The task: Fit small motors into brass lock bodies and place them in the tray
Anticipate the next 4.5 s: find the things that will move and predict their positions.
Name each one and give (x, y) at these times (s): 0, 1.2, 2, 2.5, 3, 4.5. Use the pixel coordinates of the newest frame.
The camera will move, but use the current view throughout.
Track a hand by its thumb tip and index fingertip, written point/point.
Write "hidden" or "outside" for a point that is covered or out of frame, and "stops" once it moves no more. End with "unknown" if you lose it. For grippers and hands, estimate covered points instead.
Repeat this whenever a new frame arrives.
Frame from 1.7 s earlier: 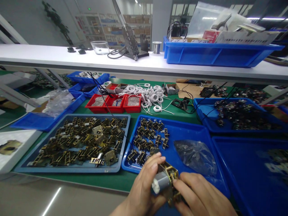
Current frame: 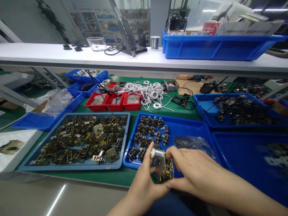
brass lock body with motor: (163, 166) (160, 164) (159, 161) (160, 164) (160, 166) (171, 166)
left hand: (170, 182)/(152, 144) (167, 175)/(155, 142) (159, 155)/(155, 147) (162, 160)/(152, 150) (163, 163)/(153, 152) (176, 178)/(171, 152)
right hand: (169, 183)/(169, 164) (167, 177)/(169, 160) (200, 146)/(202, 149) unknown

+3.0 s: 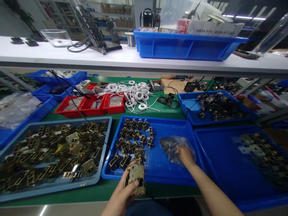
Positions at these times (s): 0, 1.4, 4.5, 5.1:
brass lock body with motor: (136, 179) (149, 177) hidden (147, 156)
brass lock body with motor: hidden hidden (178, 153) (156, 181)
left hand: (139, 176)/(133, 161) (153, 190)/(150, 160) unknown

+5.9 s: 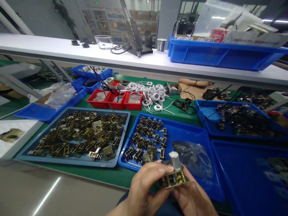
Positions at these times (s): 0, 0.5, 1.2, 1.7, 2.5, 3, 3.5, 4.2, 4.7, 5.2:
brass lock body with motor: (174, 175) (178, 180) (177, 174) (172, 188) (167, 185) (167, 182) (162, 177) (157, 172) (162, 172) (165, 173)
small black plastic knob: hidden hidden hidden hidden hidden hidden hidden hidden (199, 157) (171, 178)
left hand: (171, 190)/(167, 173) (174, 187)/(171, 166) (173, 184)/(175, 170) outside/(166, 161) (166, 191)/(166, 181) (161, 185)/(165, 179) unknown
right hand: (189, 180)/(175, 161) (185, 169)/(166, 174) (186, 164)/(169, 169) (181, 199)/(175, 158) (179, 195)/(171, 184) (173, 191)/(168, 183) (191, 155)/(192, 155) (188, 151)/(189, 150) (197, 154)/(196, 156) (175, 184)/(174, 187)

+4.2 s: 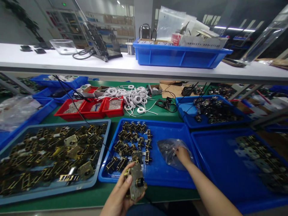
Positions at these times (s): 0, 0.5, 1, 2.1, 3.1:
brass lock body with motor: (135, 182) (141, 181) (142, 182) (153, 195) (147, 194)
small black plastic knob: hidden (181, 154) (149, 186) hidden hidden
left hand: (133, 172)/(131, 163) (143, 176)/(138, 161) (149, 195)/(144, 165) outside/(148, 174) outside/(145, 174)
right hand: (173, 149)/(174, 148) (179, 152)/(178, 153) (153, 191)/(152, 194) (160, 200)/(161, 200) (151, 205)/(153, 201)

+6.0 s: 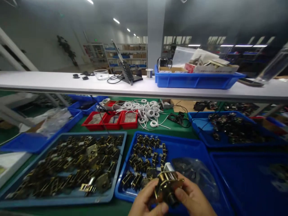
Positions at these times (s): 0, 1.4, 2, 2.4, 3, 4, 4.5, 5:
brass lock body with motor: (168, 185) (166, 207) (164, 208) outside outside hidden hidden hidden
left hand: (164, 209)/(166, 183) (163, 215)/(163, 202) outside/(157, 189) outside/(147, 184) outside/(147, 215) unknown
right hand: (176, 191)/(164, 179) (177, 199)/(166, 183) (173, 214)/(169, 177) outside/(163, 200) outside/(162, 215) (196, 173)/(197, 174) (188, 169)/(189, 167) (196, 171)/(195, 175)

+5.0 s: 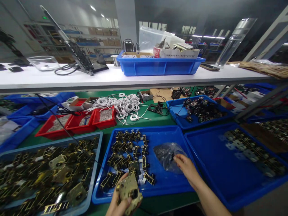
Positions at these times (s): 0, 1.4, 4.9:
right hand: (172, 155)/(172, 159) (145, 202)/(148, 199) (220, 138)/(216, 137)

